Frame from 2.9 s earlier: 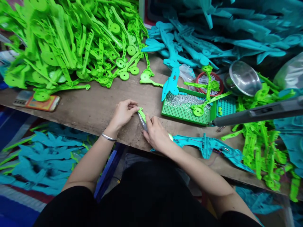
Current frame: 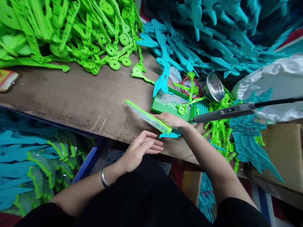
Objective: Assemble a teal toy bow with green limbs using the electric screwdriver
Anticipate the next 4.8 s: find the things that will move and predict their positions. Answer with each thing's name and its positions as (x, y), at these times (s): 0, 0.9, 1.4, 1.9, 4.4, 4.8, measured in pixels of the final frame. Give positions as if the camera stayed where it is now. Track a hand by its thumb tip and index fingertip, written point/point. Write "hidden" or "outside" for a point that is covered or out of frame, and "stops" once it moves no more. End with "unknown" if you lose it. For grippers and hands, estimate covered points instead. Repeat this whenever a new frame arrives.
green limb with clear insert: hidden (151, 118) (142, 119) stops
grey electric screwdriver: (225, 113) (225, 113) (225, 113) (225, 112) hidden (184, 128)
left hand: (155, 139)/(158, 138) (159, 149)/(166, 148) (141, 140)/(140, 138) (154, 139)/(149, 135) (156, 140)/(153, 127) (154, 138)/(154, 127)

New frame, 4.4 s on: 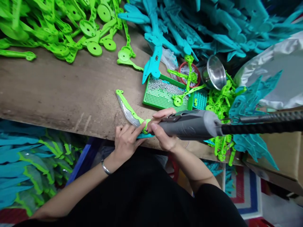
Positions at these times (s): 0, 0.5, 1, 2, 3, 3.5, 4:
grey electric screwdriver: hidden (176, 125) (198, 84) hidden (194, 81) (196, 76) (140, 63)

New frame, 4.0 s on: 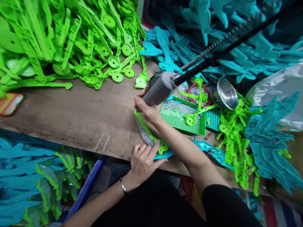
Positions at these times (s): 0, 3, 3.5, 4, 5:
green limb with clear insert: (148, 133) hidden hidden (156, 146) (156, 146)
teal bow body: (197, 145) hidden hidden (190, 151) (161, 144)
grey electric screwdriver: (158, 90) (261, 119) stops
green limb half with round hub: hidden hidden (234, 156) (272, 157) (194, 155)
right hand: (133, 96)/(134, 98) (243, 160)/(238, 158) (253, 176)/(249, 167) outside (230, 160)/(227, 156)

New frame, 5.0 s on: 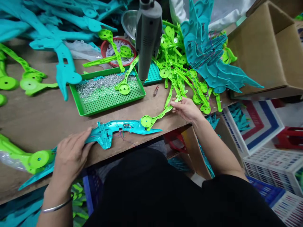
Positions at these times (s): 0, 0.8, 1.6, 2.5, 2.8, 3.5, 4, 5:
green limb half with round hub: (160, 115) (152, 115) (148, 111) (147, 114) (151, 113) (154, 116) (155, 116) (153, 118)
thin red and blue wires: (127, 140) (127, 140) (133, 148) (138, 107) (133, 113) (127, 120) (136, 124) (137, 157)
left hand: (93, 141)/(91, 128) (89, 144)/(84, 128) (86, 142)/(80, 127) (151, 149)/(153, 138) (157, 131)/(149, 117) (158, 138)/(156, 122) (157, 138)/(153, 119) (119, 175)/(136, 167)
right hand: (170, 103)/(173, 100) (154, 106)/(155, 102) (161, 142)/(154, 141) (149, 112)/(150, 110) (150, 110)/(148, 106) (154, 117)/(150, 112) (158, 116)/(150, 113) (159, 123)/(156, 117)

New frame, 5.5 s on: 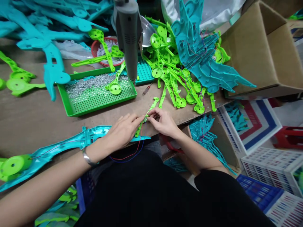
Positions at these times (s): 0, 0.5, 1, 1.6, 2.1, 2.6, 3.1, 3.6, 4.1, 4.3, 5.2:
green limb half with round hub: (146, 117) (149, 113) (150, 111) (151, 110) (151, 110) (150, 111) (150, 111) (150, 112) (144, 119) (143, 121) (142, 121)
thin red and blue wires: (129, 158) (127, 157) (127, 157) (127, 156) (127, 156) (127, 156) (127, 156) (127, 156) (109, 147) (106, 147) (104, 147)
left hand: (138, 125)/(144, 118) (140, 128)/(142, 126) (144, 127)/(144, 127) (144, 126)/(145, 126) (144, 127)/(145, 127) (144, 126)/(146, 125) (144, 126)/(146, 125) (142, 127)/(144, 125) (148, 131)/(140, 130) (141, 128)/(140, 130) (139, 126)/(136, 130)
right hand: (149, 118)/(148, 116) (153, 112)/(152, 113) (154, 109)/(152, 105) (158, 111)/(155, 107) (157, 107)/(151, 107) (155, 106)/(151, 108) (154, 107)/(152, 106) (156, 111)/(151, 108) (146, 116)/(141, 116) (144, 116)/(141, 118) (143, 118)/(141, 119)

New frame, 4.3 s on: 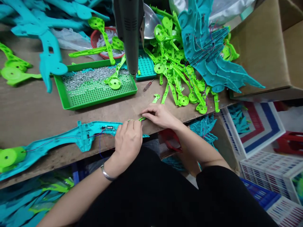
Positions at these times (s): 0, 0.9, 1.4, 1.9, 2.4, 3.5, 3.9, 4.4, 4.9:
green limb half with round hub: (143, 118) (141, 118) (141, 119) (140, 120) (141, 119) (144, 114) stops
thin red and blue wires: (102, 144) (100, 143) (100, 134) (94, 146) (97, 135) (119, 126) (115, 126) (119, 126) (123, 123)
left hand: (140, 125)/(138, 128) (137, 123)/(135, 127) (133, 123)/(132, 126) (131, 131)/(133, 132) (125, 133)/(128, 133) (118, 128)/(118, 129) (112, 126)/(114, 129) (112, 126)/(113, 128) (114, 116)/(117, 115)
right hand: (144, 114)/(140, 115) (142, 115)/(140, 116) (143, 116)/(139, 117) (144, 116)/(137, 119) (142, 125)/(136, 125) (124, 136)/(122, 127) (121, 135)/(119, 129) stops

